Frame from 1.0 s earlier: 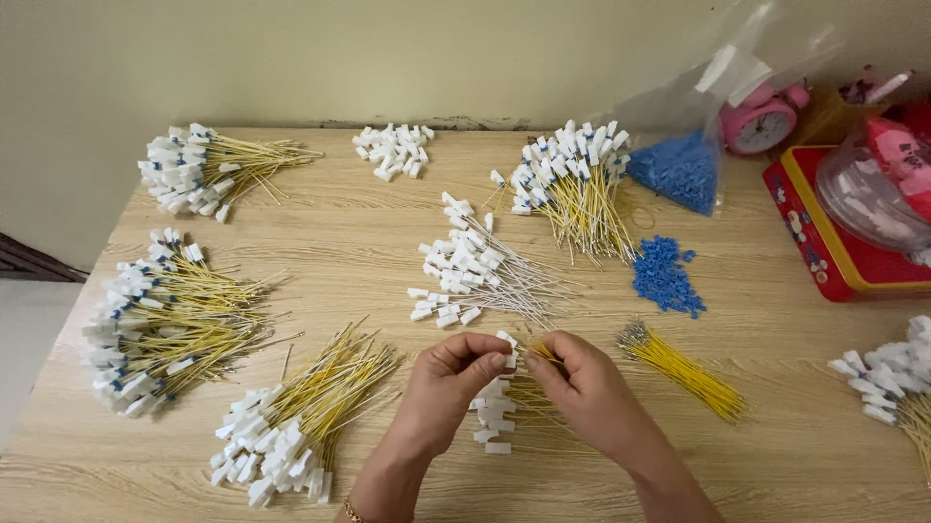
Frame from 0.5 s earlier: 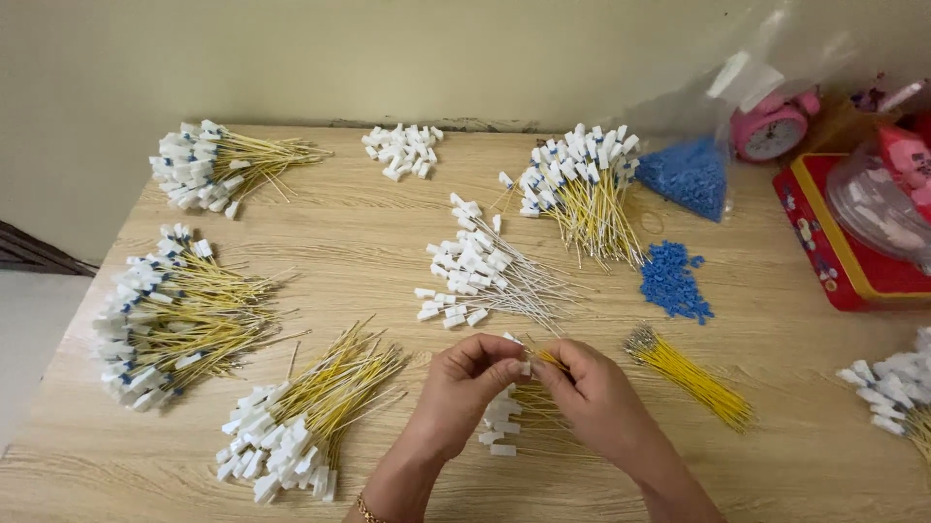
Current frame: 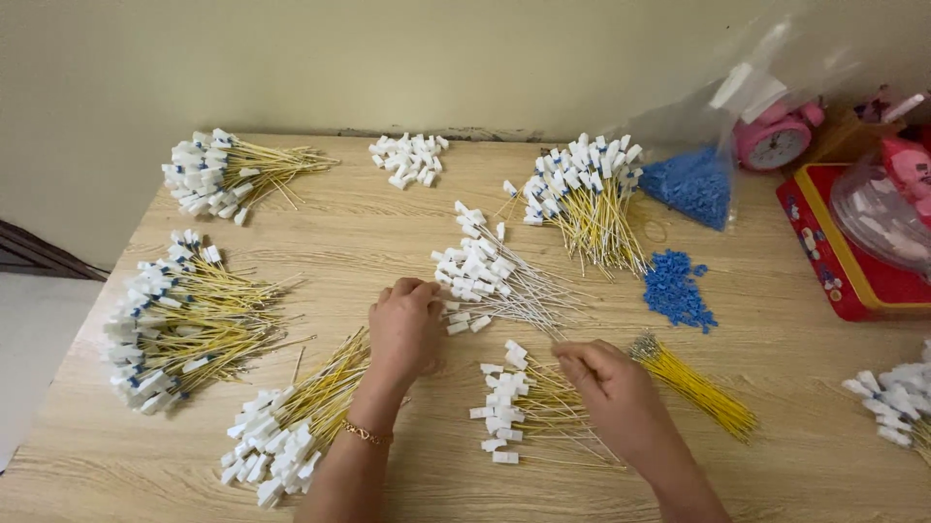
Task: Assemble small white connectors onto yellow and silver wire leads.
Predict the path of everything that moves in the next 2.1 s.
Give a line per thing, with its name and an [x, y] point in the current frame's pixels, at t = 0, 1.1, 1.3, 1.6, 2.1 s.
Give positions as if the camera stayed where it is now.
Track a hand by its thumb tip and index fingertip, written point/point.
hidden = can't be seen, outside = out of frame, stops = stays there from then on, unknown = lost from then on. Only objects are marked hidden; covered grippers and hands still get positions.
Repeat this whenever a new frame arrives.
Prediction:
white connector with wire lead: [435, 298] [494, 352] [506, 356] [513, 360] [518, 367]
small bunch of yellow wires: [588, 369] [567, 359] [570, 363] [560, 365] [556, 363]
left hand: [438, 304]/[435, 289] [500, 361]/[505, 341] [498, 350]/[506, 338] [499, 347]/[512, 345] [505, 351]/[517, 355]
right hand: [565, 365]/[559, 356] [542, 370]/[538, 364] [546, 369]/[542, 360] [544, 376]/[546, 370] [539, 374]/[537, 364]

